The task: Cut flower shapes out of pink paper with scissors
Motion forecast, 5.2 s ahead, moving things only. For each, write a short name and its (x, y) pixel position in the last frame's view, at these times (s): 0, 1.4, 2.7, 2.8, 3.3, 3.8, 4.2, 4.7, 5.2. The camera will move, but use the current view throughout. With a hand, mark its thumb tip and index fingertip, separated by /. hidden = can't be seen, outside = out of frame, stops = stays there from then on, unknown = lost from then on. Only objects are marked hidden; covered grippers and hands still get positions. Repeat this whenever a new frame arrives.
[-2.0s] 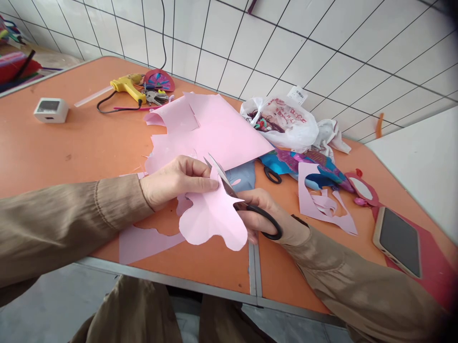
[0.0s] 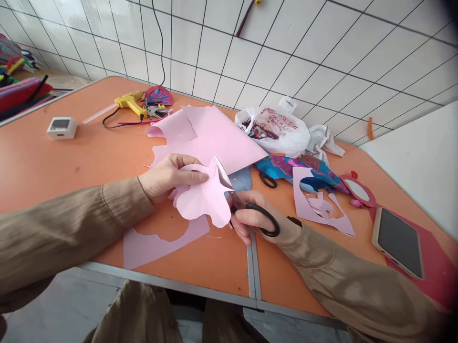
black-handled scissors: (237, 195) (257, 151) (241, 163) (240, 163) (275, 169) (254, 170) (246, 185) (234, 188) (234, 188)
pink paper flower cutout: (205, 193) (194, 202) (194, 197) (195, 198) (201, 178) (202, 174) (202, 170) (211, 184) (214, 190)
left hand: (215, 179)/(208, 178) (207, 190)/(198, 188) (208, 182)/(202, 183) (209, 183)/(202, 185) (204, 164)/(193, 166) (201, 159)/(194, 161) (200, 155)/(204, 155) (208, 168)/(208, 170) (211, 174)/(208, 178)
right hand: (229, 216)/(228, 219) (228, 168)/(232, 158) (219, 187)/(213, 171) (218, 188)/(212, 173) (250, 190)/(244, 179) (273, 191)/(236, 193) (264, 207)/(234, 205) (238, 214)/(236, 212) (233, 217)/(226, 211)

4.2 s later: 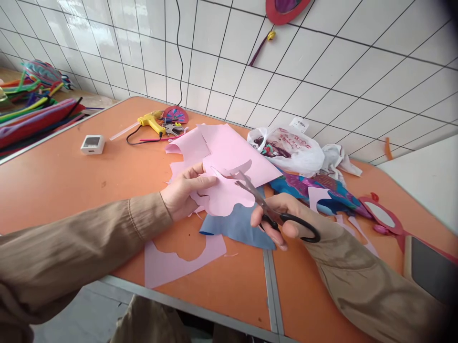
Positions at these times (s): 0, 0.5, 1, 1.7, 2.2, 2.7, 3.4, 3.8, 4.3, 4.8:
black-handled scissors: (266, 207) (254, 210) stops
pink paper flower cutout: (224, 191) (233, 206) (236, 212) (228, 207) (226, 209) (229, 206) (230, 209) (228, 208) (227, 204) (227, 202)
left hand: (223, 177)/(224, 175) (231, 190)/(228, 190) (235, 197)/(228, 199) (232, 188)/(221, 198) (232, 190)/(219, 205) (229, 191)/(230, 191) (231, 192)/(233, 192) (234, 191)/(228, 198) (230, 189)/(226, 194) (227, 180)/(222, 192)
right hand: (288, 234)/(253, 226) (262, 239)/(256, 234) (257, 242)/(245, 232) (248, 237)/(241, 231) (245, 233)/(244, 230) (248, 230)/(242, 228) (258, 230)/(255, 234) (256, 233)/(246, 230) (260, 229)/(241, 226) (259, 230)/(238, 226)

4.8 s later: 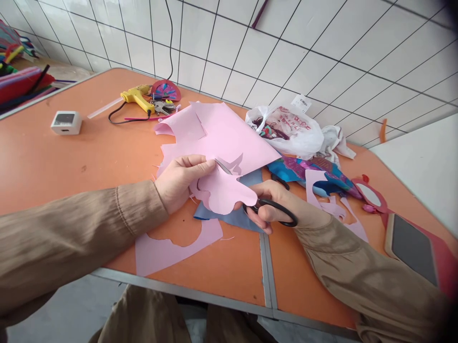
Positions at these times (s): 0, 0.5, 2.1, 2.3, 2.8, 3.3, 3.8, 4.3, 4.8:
black-handled scissors: (250, 191) (255, 191) (257, 190) (255, 189) (291, 200) (268, 156) (343, 115) (353, 120) (320, 131)
pink paper flower cutout: (223, 186) (226, 187) (224, 184) (224, 187) (217, 182) (228, 201) (267, 134) (284, 125) (268, 128)
left hand: (224, 161)/(218, 175) (220, 158)/(220, 170) (220, 159)/(223, 166) (228, 174)/(228, 169) (224, 175)/(223, 159) (237, 194)/(258, 151) (228, 113)/(221, 128) (282, 126)/(261, 133) (286, 127)/(270, 132)
right hand: (257, 214)/(233, 210) (266, 215)/(244, 213) (267, 214)/(240, 207) (266, 211)/(244, 209) (291, 226)/(273, 213) (251, 187)/(249, 164) (299, 123)/(305, 116) (316, 121)/(315, 116) (290, 135)/(288, 131)

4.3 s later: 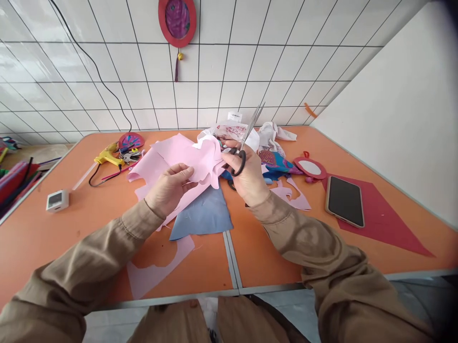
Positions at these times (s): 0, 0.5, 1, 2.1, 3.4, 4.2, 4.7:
black-handled scissors: (243, 145) (232, 154) (237, 168) (237, 154) (235, 163) (223, 175) (223, 175)
pink paper flower cutout: (205, 161) (199, 163) (192, 158) (206, 167) (191, 161) (202, 169) (204, 173)
left hand: (198, 167)/(192, 170) (204, 163)/(200, 166) (194, 157)/(189, 165) (189, 145)/(192, 153) (186, 147)/(179, 159) (192, 152)/(196, 159) (201, 160)/(195, 168)
right hand: (221, 154)/(226, 144) (213, 164)/(217, 156) (249, 180)/(224, 186) (222, 174)/(217, 158) (235, 173)/(221, 177) (217, 191)/(223, 192) (216, 193)/(225, 192)

